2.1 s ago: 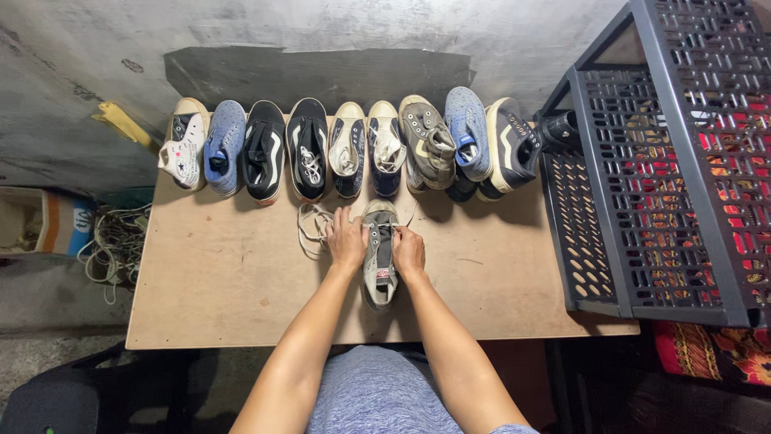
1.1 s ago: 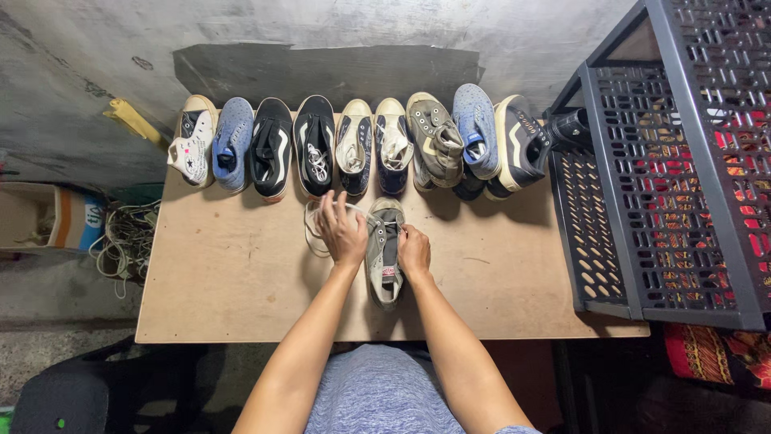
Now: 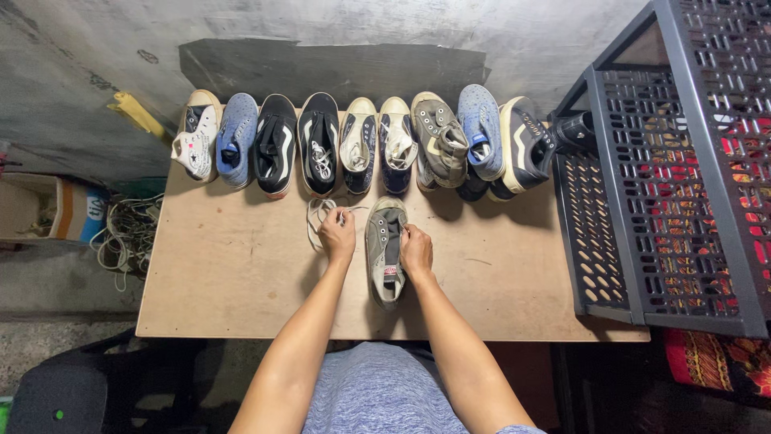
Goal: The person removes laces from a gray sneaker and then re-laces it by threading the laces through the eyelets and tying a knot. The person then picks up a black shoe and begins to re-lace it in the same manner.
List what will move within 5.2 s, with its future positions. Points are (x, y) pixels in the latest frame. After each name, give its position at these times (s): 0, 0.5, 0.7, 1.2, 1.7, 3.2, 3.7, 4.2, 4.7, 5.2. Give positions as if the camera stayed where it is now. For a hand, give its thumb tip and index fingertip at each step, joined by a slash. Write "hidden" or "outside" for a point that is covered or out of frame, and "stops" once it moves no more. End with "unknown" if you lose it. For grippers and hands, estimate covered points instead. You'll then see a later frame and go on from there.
gray canvas sneaker: (387, 250) (380, 256) (388, 248) (388, 248) (388, 248) (393, 251) (394, 256) (395, 259) (390, 259) (404, 248)
off-white shoelace: (319, 221) (316, 228) (312, 227) (305, 212) (306, 212) (386, 279) (377, 288) (387, 287) (393, 285) (408, 281)
left hand: (346, 210)/(345, 211) (314, 227)/(298, 217) (315, 232)/(299, 221) (313, 239)/(299, 227) (316, 237)/(308, 228) (376, 261)/(375, 265) (373, 261)/(377, 264) (377, 262)/(375, 264) (385, 264)/(379, 257) (399, 251)/(398, 241)
right hand: (405, 229)/(405, 225) (380, 222)/(383, 214) (340, 239)/(337, 209) (342, 238)/(336, 224) (345, 210)/(341, 202) (403, 267)/(402, 266) (384, 281)/(388, 269) (398, 273)/(401, 266) (410, 256)/(413, 248) (424, 231)/(427, 219)

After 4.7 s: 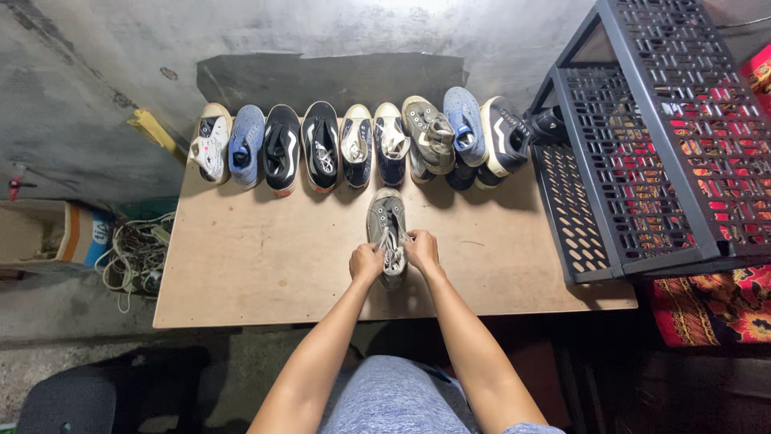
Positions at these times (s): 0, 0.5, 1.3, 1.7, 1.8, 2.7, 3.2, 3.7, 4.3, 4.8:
gray canvas sneaker: (387, 236) (398, 206) (381, 144) (372, 158) (352, 153) (332, 109) stops
off-white shoelace: (390, 251) (402, 222) (380, 164) (374, 175) (357, 182) (193, 257) (193, 257) (193, 257) hidden hidden
black leather shoe: (547, 124) (547, 124) (547, 124) (547, 124) (547, 124) (401, 201) (416, 243) (405, 249) (420, 242) (399, 232)
black shoelace: hidden hidden hidden hidden hidden hidden hidden hidden (414, 231) (396, 224)
left hand: (383, 249)/(377, 244) (394, 225)/(393, 218) (377, 162)/(376, 158) (368, 173)/(363, 169) (374, 171)/(363, 158) (393, 174)/(392, 155) (401, 229)/(397, 213) (398, 272)/(387, 249) (399, 262)/(388, 246) (379, 256)/(374, 237)
right hand: (405, 240)/(408, 234) (416, 206)/(418, 197) (396, 159)/(397, 150) (387, 174)/(393, 166) (399, 176)/(403, 168) (410, 211)/(409, 203) (434, 231)/(413, 221) (420, 253)/(410, 256) (422, 264)/(419, 257) (405, 253)/(416, 237)

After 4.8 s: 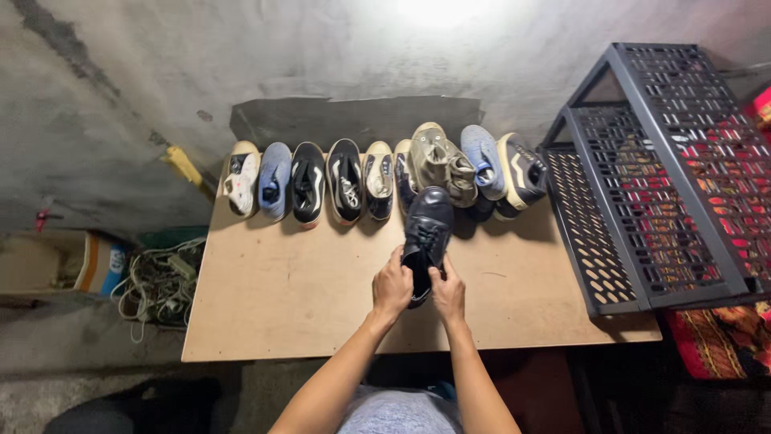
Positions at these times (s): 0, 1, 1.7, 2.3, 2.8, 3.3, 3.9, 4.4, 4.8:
black leather shoe: (425, 241) (384, 240) stops
black shoelace: (425, 234) (385, 230) (394, 219) (396, 225) (386, 224) (387, 226) stops
left hand: (406, 266)/(401, 245) (379, 243)/(369, 230) (378, 245)/(371, 233) (390, 224)/(384, 222) (370, 203)/(371, 206) (361, 218)/(352, 216) (385, 234)/(383, 231) stops
right hand: (432, 265)/(443, 248) (399, 230)/(403, 228) (427, 167)/(427, 168) (393, 238)/(394, 232) (401, 220)/(397, 221) (418, 212)/(453, 192) (391, 236)/(393, 230) stops

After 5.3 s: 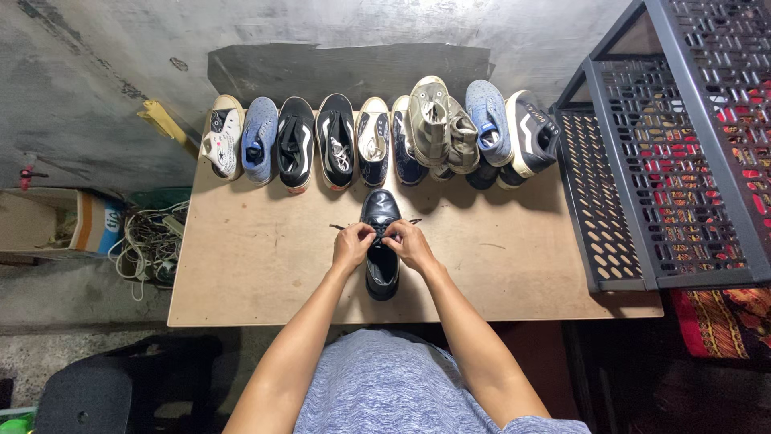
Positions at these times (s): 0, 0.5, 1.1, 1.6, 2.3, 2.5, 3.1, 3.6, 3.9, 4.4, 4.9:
left hand: (374, 234)/(371, 233) (370, 234)/(369, 230) (391, 221)/(395, 216) (358, 220)/(350, 213) (366, 232)/(363, 234) (364, 232)/(366, 234) (365, 233)/(366, 235) (366, 234)/(365, 236) (372, 234)/(369, 228) (384, 231)/(382, 226) (372, 219)/(362, 208)
right hand: (385, 241)/(388, 236) (397, 218)/(398, 212) (406, 218)/(411, 208) (385, 240)/(391, 230) (397, 236)/(399, 230) (390, 236)/(391, 225) (383, 228)/(386, 224) (379, 224)/(379, 218) (389, 231)/(392, 223) (398, 237)/(397, 232) (398, 237)/(397, 233)

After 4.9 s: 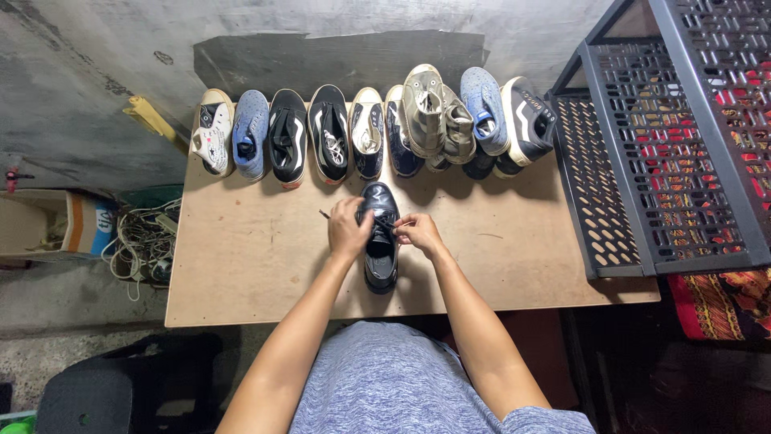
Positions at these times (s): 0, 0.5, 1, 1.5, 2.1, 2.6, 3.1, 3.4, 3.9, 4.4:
left hand: (370, 213)/(360, 202) (374, 219)/(371, 218) (372, 216)/(364, 202) (381, 225)/(378, 221) (354, 209)/(347, 210) (365, 227)/(363, 228) stops
right hand: (397, 231)/(395, 226) (396, 231)/(396, 225) (396, 230)/(395, 225) (396, 230)/(396, 225) (390, 233)/(390, 227) (376, 234)/(378, 222) (388, 213)/(394, 212) (389, 217)/(391, 200) (382, 217)/(388, 214) (372, 233)/(377, 216)

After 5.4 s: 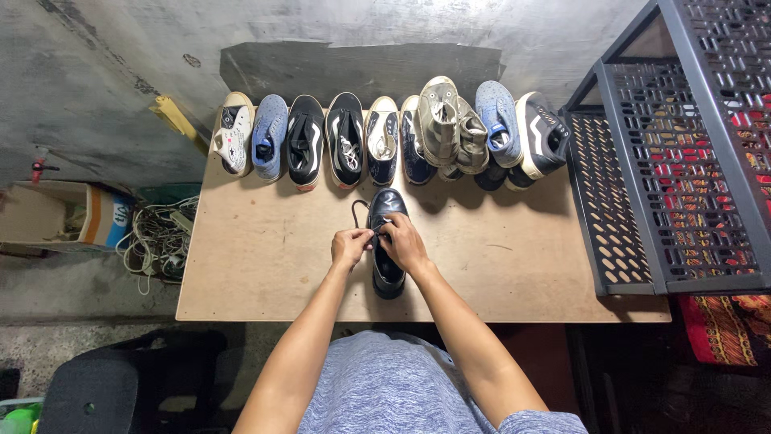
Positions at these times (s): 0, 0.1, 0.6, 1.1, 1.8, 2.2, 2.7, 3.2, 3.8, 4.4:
black shoelace: (378, 227) (378, 227) (386, 227) (385, 229) (396, 227) (385, 228) (392, 227) stops
left hand: (371, 233)/(372, 233) (371, 232)/(371, 233) (369, 232)/(369, 233) (370, 233)/(371, 234) (392, 227)/(388, 223) (371, 221)/(363, 211) (387, 221)/(383, 222) (381, 218)/(369, 204) (387, 226)/(385, 224) (397, 236)/(395, 222)
right hand: (381, 240)/(382, 231) (381, 240)/(384, 233) (412, 213)/(415, 210) (394, 233)/(399, 224) (407, 233)/(406, 228) stops

